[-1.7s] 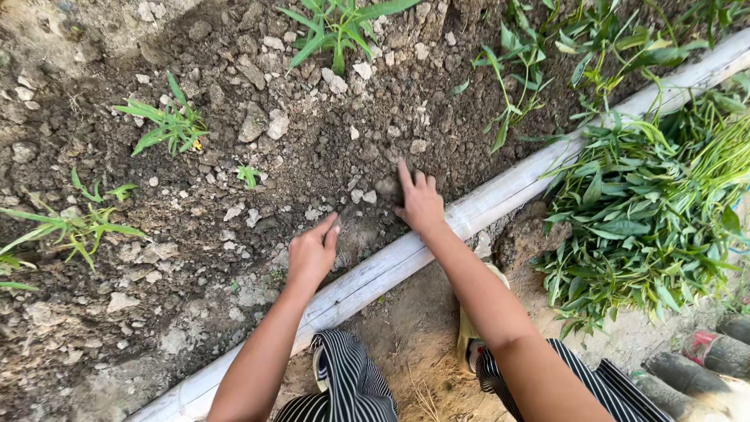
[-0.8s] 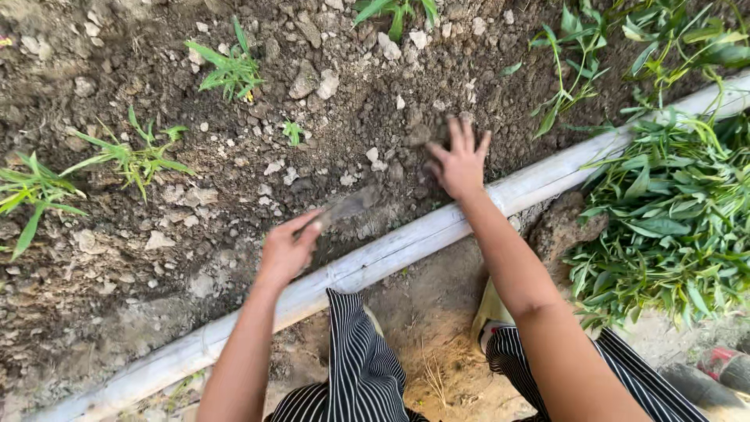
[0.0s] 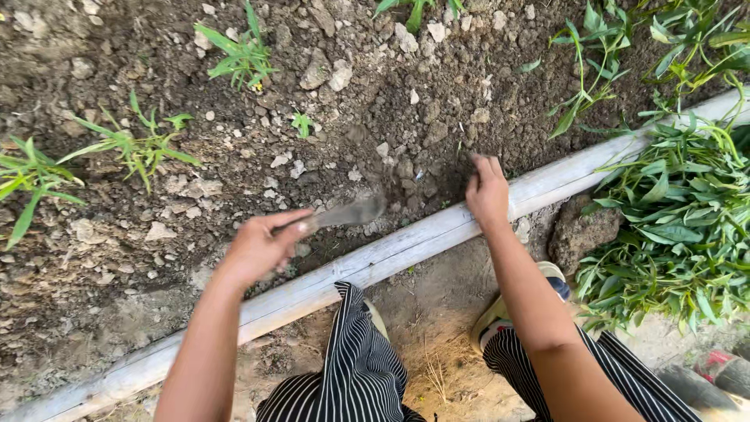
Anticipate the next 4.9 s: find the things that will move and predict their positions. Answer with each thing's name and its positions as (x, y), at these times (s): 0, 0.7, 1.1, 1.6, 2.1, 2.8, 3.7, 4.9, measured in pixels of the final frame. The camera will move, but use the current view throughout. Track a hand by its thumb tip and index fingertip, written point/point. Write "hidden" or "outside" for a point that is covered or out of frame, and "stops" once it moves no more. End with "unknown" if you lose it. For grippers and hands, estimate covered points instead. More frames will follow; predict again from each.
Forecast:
small knife with wooden handle: (325, 218) (364, 222) (375, 215) (400, 215) (361, 187) (321, 195) (308, 176) (306, 208)
left hand: (305, 229)/(310, 217) (347, 233)/(350, 220) (358, 212)/(367, 209) (390, 214)/(394, 208) (349, 209)/(349, 191) (327, 200)/(323, 180) (312, 204)/(306, 185) (306, 210)/(305, 200)
right hand: (477, 173)/(472, 153) (485, 177)/(481, 158) (482, 183)/(478, 161) (485, 184)/(482, 158) (450, 182)/(465, 173) (445, 139)/(444, 139) (416, 144)/(419, 138) (423, 186)/(438, 167)

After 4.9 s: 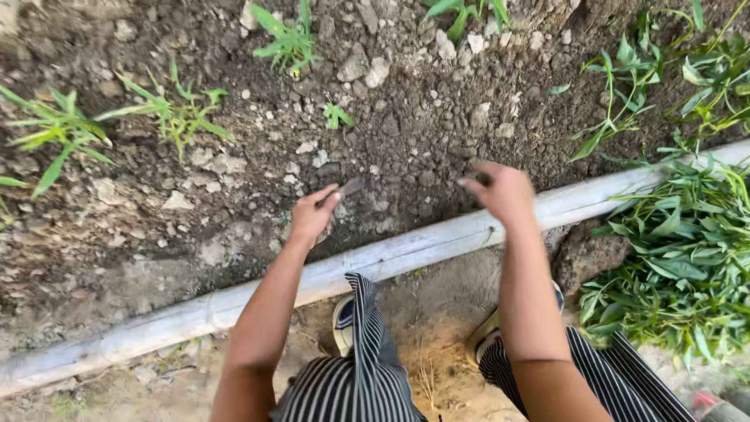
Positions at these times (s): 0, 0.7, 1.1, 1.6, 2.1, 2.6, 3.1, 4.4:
small knife with wooden handle: (337, 193) (352, 222) (330, 229) (355, 228) (392, 216) (399, 174) (407, 140) (501, 89)
left hand: (339, 195)/(337, 186) (338, 219)/(345, 220) (324, 233)/(326, 225) (348, 235)/(350, 223) (391, 207)/(395, 203) (402, 181)/(399, 163) (406, 163)/(402, 141) (485, 113)/(496, 89)
right hand: (456, 186)/(471, 171) (401, 173)/(409, 161) (419, 192)/(427, 165) (475, 173)/(470, 157) (446, 190)/(454, 161) (462, 185)/(468, 158) (499, 163)/(503, 151) (530, 144)/(548, 112)

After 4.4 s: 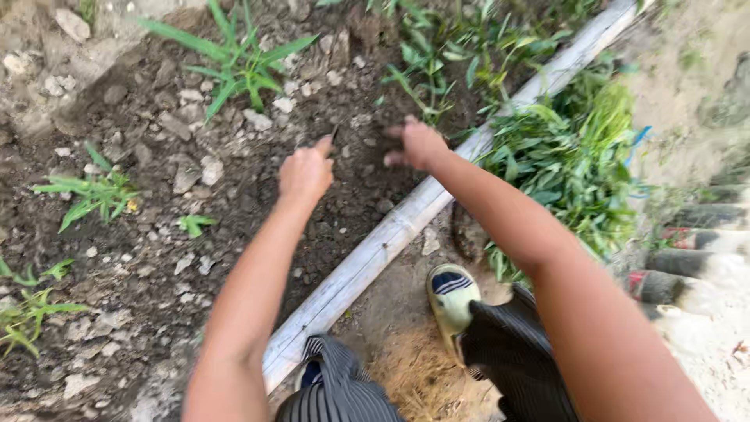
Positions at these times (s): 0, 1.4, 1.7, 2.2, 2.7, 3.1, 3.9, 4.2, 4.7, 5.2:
small knife with wooden handle: (330, 140) (349, 205) (346, 199) (345, 200) (344, 206) (344, 202) (288, 212) (296, 174) (298, 169) (300, 164)
leafy vine cutting with lobed leaves: hidden (446, 170) (413, 153) (379, 161) (422, 158) (422, 152) (362, 41) (348, 59) (340, 98) (364, 83)
left hand: (331, 165)/(327, 141) (404, 217)/(416, 212) (399, 233)/(400, 220) (377, 228)/(372, 216) (394, 238)/(392, 228) (388, 234)/(380, 209) (290, 231)/(273, 216) (303, 172)/(292, 166) (345, 201)/(337, 174) (307, 180)/(300, 176)
right hand: (390, 162)/(387, 129) (447, 249)/(423, 244) (428, 282)/(401, 281) (422, 240)/(415, 224) (408, 209)/(405, 204) (404, 204)/(399, 199) (343, 86)/(343, 79) (330, 106)/(329, 99) (333, 134)/(333, 122) (341, 109)/(344, 102)

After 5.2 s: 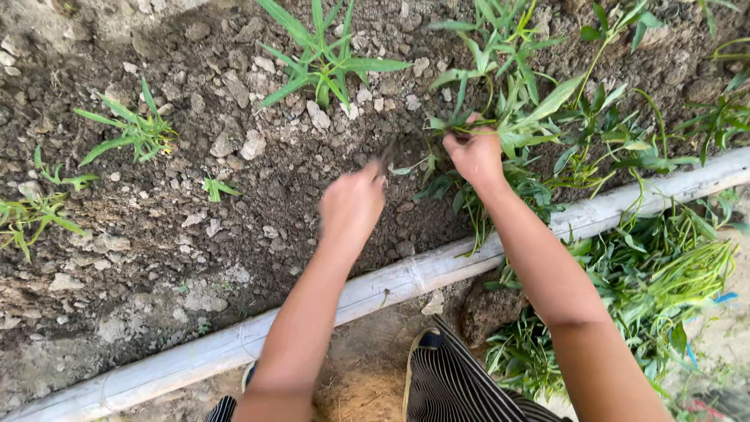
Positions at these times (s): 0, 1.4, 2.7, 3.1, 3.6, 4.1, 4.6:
small knife with wooden handle: (382, 164) (386, 183) (439, 352) (513, 417) outside (531, 392) outside
leafy vine cutting with lobed leaves: (486, 123) (440, 123) (477, 167) stops
small bunch of thin-stemmed cuttings: hidden hidden (536, 219) (574, 233) (641, 267) (631, 273) (438, 216)
clump of dark leafy cuttings: (475, 193) (475, 193) (475, 193) (475, 193) (475, 193) (475, 193) (578, 258)
left hand: (379, 183)/(376, 174) (368, 184)/(361, 163) (390, 275)/(381, 249) (419, 299)/(412, 269) (468, 313)/(463, 283) (437, 304)/(441, 280) (414, 269)/(417, 264)
right hand: (448, 132)/(456, 127) (426, 147)/(424, 141) (498, 237)/(531, 215) (585, 290)/(597, 282) (639, 303)/(637, 299) (586, 331)/(605, 326) (575, 271)/(586, 253)

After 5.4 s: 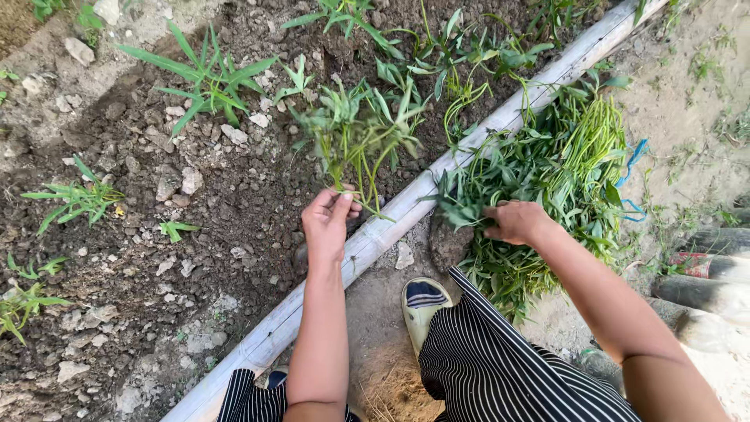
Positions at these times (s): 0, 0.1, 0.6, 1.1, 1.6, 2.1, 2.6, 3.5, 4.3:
small knife with wooden handle: (305, 254) (305, 254) (305, 254) (305, 254) (305, 254) (305, 254) (305, 254) (305, 254) (306, 209)
small bunch of thin-stemmed cuttings: (357, 141) (360, 140) (383, 141) (393, 154) (394, 155) (399, 159) (398, 157) (377, 218) (382, 166)
clump of dark leafy cuttings: (471, 199) (473, 189) (485, 184) hidden hidden hidden hidden hidden hidden
left hand: (348, 194)/(350, 188) (353, 194)/(354, 188) (383, 198)/(383, 190) (398, 215)/(402, 194) (387, 205)/(391, 193) (383, 191)/(384, 182) (386, 188)/(384, 181) (364, 201)/(372, 199) (334, 213)/(328, 203)
right hand: (485, 229)/(486, 219) (480, 241)/(471, 199) (400, 215)/(400, 213) (426, 204)/(425, 208) (420, 203)/(417, 208) (402, 199)/(399, 198) (402, 192)/(401, 194) (396, 216)/(381, 200) (396, 178)/(390, 174)

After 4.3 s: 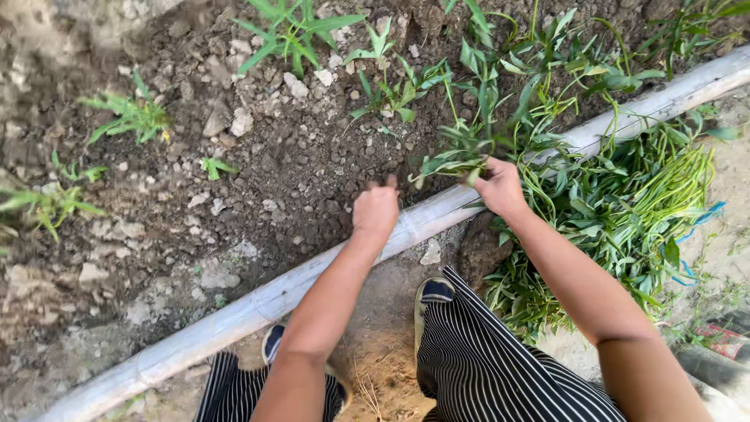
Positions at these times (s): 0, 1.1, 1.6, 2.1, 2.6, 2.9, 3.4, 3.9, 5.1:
small knife with wooden handle: (388, 179) (356, 187) (367, 188) (380, 189) (455, 197) (501, 214) (474, 210) (308, 231) (288, 250)
small bunch of thin-stemmed cuttings: (459, 158) (400, 182) (400, 179) (421, 173) (421, 173) (421, 173) (421, 173) (421, 173) hidden
curved green vine cutting: hidden hidden hidden hidden (514, 216) (555, 197) (552, 183) (443, 184) (404, 219)
left hand: (394, 189)/(390, 177) (361, 192)/(354, 175) (378, 205)/(371, 189) (375, 209)/(361, 189) (437, 216)/(428, 188) (485, 232)/(480, 208) (463, 225)/(459, 204) (308, 239)/(305, 222) (350, 198)/(356, 189)
right hand: (466, 175)/(462, 168) (426, 170)/(414, 160) (429, 179)/(427, 171) (561, 147)/(575, 152) (520, 257)/(517, 247) (567, 199)/(586, 207) (533, 206)/(540, 192) (440, 150)/(436, 139) (398, 198)/(395, 200)

